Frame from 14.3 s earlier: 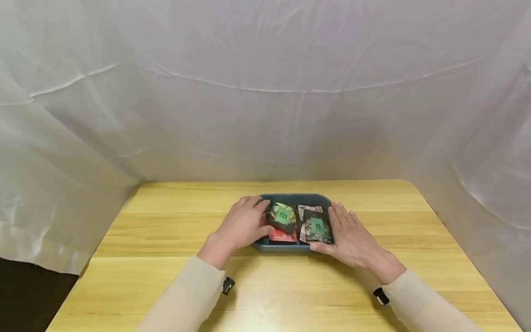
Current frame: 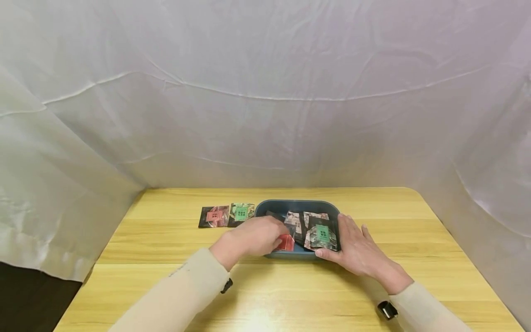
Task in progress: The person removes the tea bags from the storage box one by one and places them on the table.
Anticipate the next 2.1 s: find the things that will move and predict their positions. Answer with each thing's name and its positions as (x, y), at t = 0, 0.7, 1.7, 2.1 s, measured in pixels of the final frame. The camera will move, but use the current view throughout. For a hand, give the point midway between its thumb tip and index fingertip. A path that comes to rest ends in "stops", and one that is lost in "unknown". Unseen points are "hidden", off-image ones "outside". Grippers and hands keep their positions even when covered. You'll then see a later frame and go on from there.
red and black tea bag: (284, 242) (284, 235) (286, 233) (288, 231)
left hand: (283, 241) (284, 237) (284, 227) (286, 226)

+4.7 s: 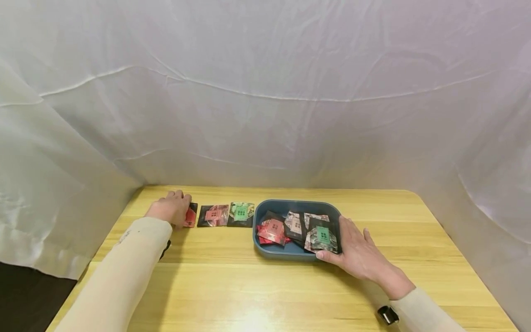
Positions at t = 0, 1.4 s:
left hand: (183, 214) (215, 199)

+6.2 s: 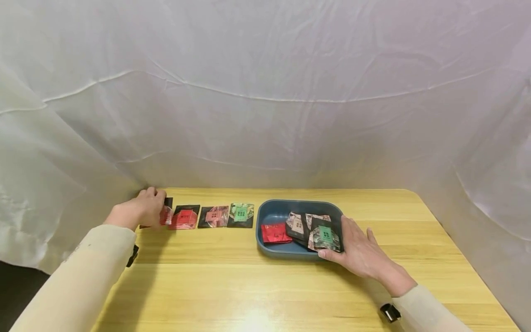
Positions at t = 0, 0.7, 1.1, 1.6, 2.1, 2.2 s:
left hand: (162, 213) (159, 211) (160, 211) (162, 211) (167, 209) (172, 207)

